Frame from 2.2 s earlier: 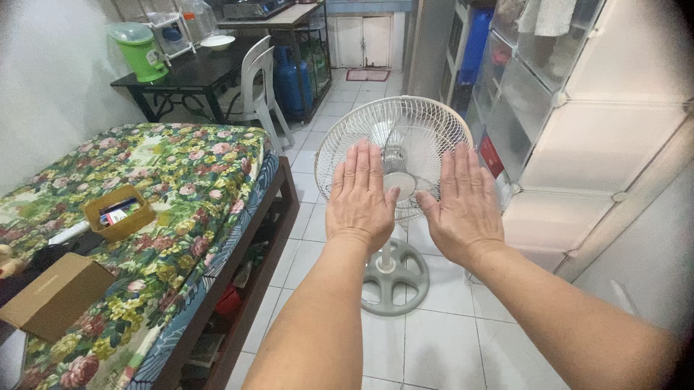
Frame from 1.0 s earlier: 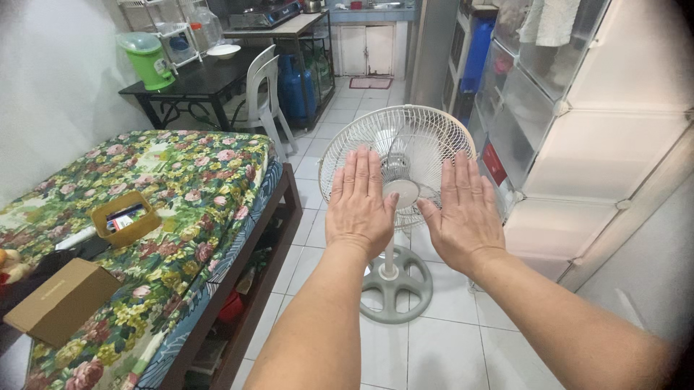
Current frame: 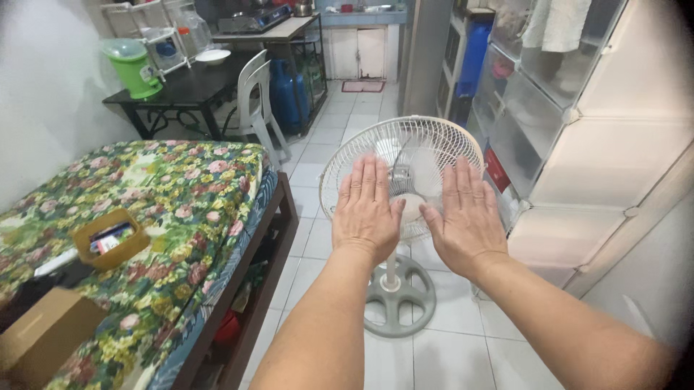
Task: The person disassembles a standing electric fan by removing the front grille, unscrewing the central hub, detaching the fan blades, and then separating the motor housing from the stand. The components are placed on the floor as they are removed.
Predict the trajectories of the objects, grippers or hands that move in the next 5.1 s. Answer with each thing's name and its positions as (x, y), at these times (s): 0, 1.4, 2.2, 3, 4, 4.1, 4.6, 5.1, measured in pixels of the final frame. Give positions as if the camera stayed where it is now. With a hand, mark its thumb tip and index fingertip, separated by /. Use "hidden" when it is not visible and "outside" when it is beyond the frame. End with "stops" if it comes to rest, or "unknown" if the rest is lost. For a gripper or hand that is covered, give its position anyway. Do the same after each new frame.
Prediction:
left hand: (402, 198)/(380, 158) (431, 138)/(420, 123) (469, 142)/(462, 134) (483, 164)/(477, 164) (392, 121)/(387, 124) (362, 135)/(355, 136) (332, 178)/(328, 191) (338, 174)/(336, 195)
right hand: (425, 207)/(450, 166) (441, 132)/(439, 130) (474, 139)/(469, 137) (476, 189)/(473, 188) (401, 105)/(397, 109) (374, 115)/(371, 121) (333, 168)/(334, 163) (344, 172)/(342, 173)

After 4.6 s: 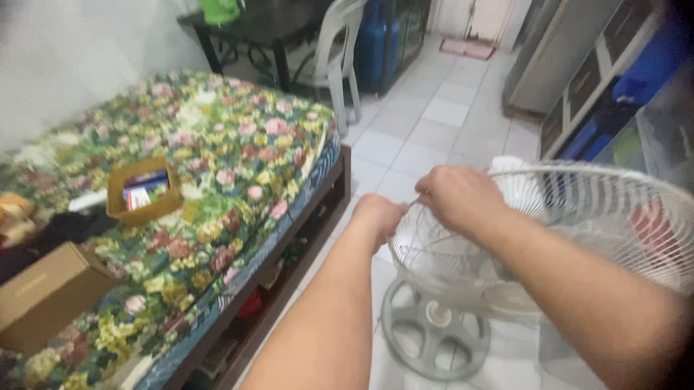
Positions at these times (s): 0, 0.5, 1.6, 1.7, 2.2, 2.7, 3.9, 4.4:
white wire front fan grille with round badge: (520, 292) (520, 292) (520, 292) (520, 292) (467, 283) (485, 221) (505, 275) (523, 237)
left hand: (411, 205)/(399, 219) (423, 205)/(410, 231) outside outside (632, 362)/(654, 339) (577, 327)/(598, 304) (462, 296)/(458, 290) (405, 242)/(422, 256)
right hand: (421, 202)/(423, 192) (433, 207)/(429, 206) (658, 214)/(661, 207) (689, 239)/(686, 232) (639, 310)/(622, 299) (558, 285)/(554, 277) (473, 285)/(499, 271) (453, 279)/(459, 257)

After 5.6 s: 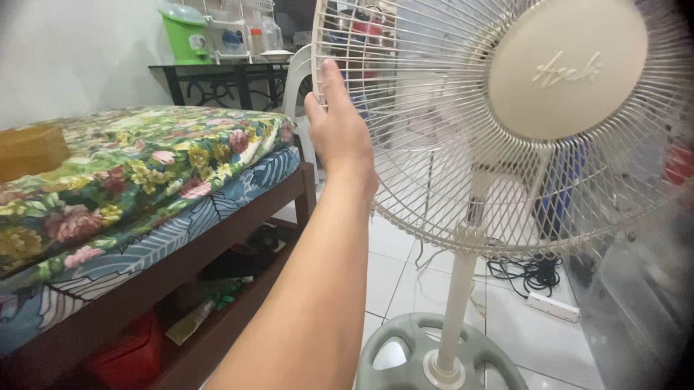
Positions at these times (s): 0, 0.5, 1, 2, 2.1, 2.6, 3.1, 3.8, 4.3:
white wire front fan grille with round badge: (566, 67) (564, 39) (312, 162) outside outside outside outside hidden hidden
left hand: (325, 64)/(323, 83) (272, 36)/(275, 61) (38, 266)/(95, 248) outside outside outside outside (168, 298)/(169, 298) (499, 59)/(490, 18)
right hand: (452, 144)/(474, 78) (446, 137)/(488, 67) (390, 117)/(445, 57) (278, 389)/(315, 370) outside outside outside (229, 312)/(228, 291) (574, 31)/outside

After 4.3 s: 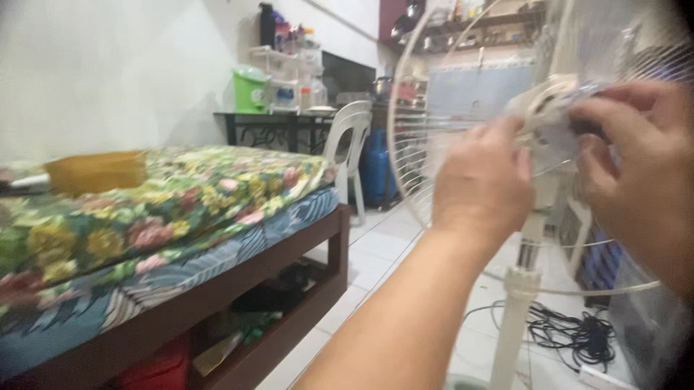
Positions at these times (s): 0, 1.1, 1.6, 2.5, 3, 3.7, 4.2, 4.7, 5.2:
clear plastic three-blade fan propeller: (564, 132) (579, 115) (582, 117) (576, 121) (567, 118) (578, 123) (587, 121) stops
black round blade cap: (587, 119) (585, 114) (592, 115) (588, 120) (602, 114) (608, 120) (601, 121) (601, 112) (613, 109)
left hand: (524, 152)/(517, 121) (596, 153)/(549, 97) (603, 153)/(554, 100) (600, 155)/(547, 104) (591, 146)/(548, 95) (606, 149)/(565, 95) (617, 143)/(574, 99) (606, 150)/(560, 98) (615, 157)/(558, 96)
right hand: (582, 139)/(577, 109) (601, 98)/(609, 87) (586, 127)/(605, 100) (583, 132)/(596, 104) (595, 138)/(613, 91) (602, 137)/(615, 94) (599, 130)/(621, 111) (597, 128)/(618, 98) (604, 108)/(643, 107)

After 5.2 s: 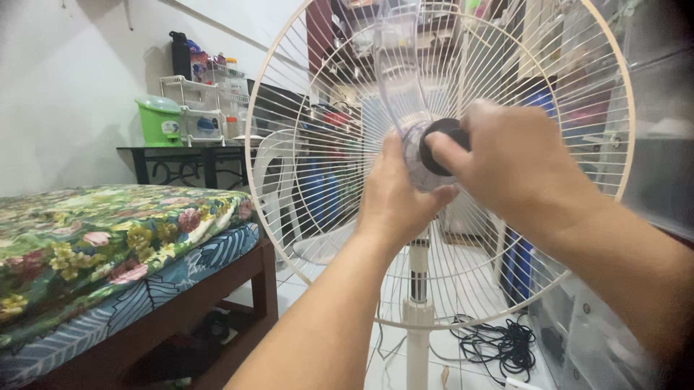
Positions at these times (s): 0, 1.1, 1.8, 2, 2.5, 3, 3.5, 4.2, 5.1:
clear plastic three-blade fan propeller: (428, 154) (350, 167) outside outside outside outside outside hidden hidden
black round blade cap: (446, 146) (358, 139) outside outside outside outside outside hidden hidden
cream plastic grille lock nut: hidden hidden hidden hidden hidden hidden hidden (344, 187) (437, 151)
left hand: (456, 190)/(405, 133) (386, 177)/(342, 151) outside outside outside outside outside (141, 374)/(155, 356) (443, 211)/(403, 115)
right hand: (436, 146)/(470, 143) (355, 150)/(360, 117) outside outside outside outside outside (188, 378)/(192, 357) (438, 186)/(423, 112)

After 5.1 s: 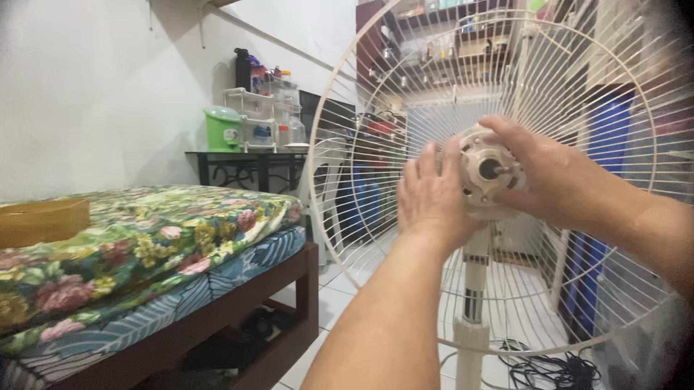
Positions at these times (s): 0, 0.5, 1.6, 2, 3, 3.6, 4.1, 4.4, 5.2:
cream plastic grille lock nut: (488, 169) (489, 162) (486, 160) (491, 166) (493, 160) (488, 158) (489, 158) (499, 157) (504, 167)
left hand: (491, 225)/(456, 135) (484, 208)/(470, 138) (478, 204)/(464, 146) (497, 215)/(490, 126) (484, 214)/(478, 124) (476, 207)/(472, 121) (465, 216)/(465, 130) (468, 208)/(478, 126) (480, 222)/(480, 132)
right hand: (487, 201)/(475, 133) (484, 198)/(464, 145) (471, 175)/(510, 139) (476, 186)/(507, 157) (511, 186)/(479, 147) (472, 184)/(483, 148) (470, 188)/(490, 147) (489, 194)/(474, 140) (496, 197)/(485, 144)

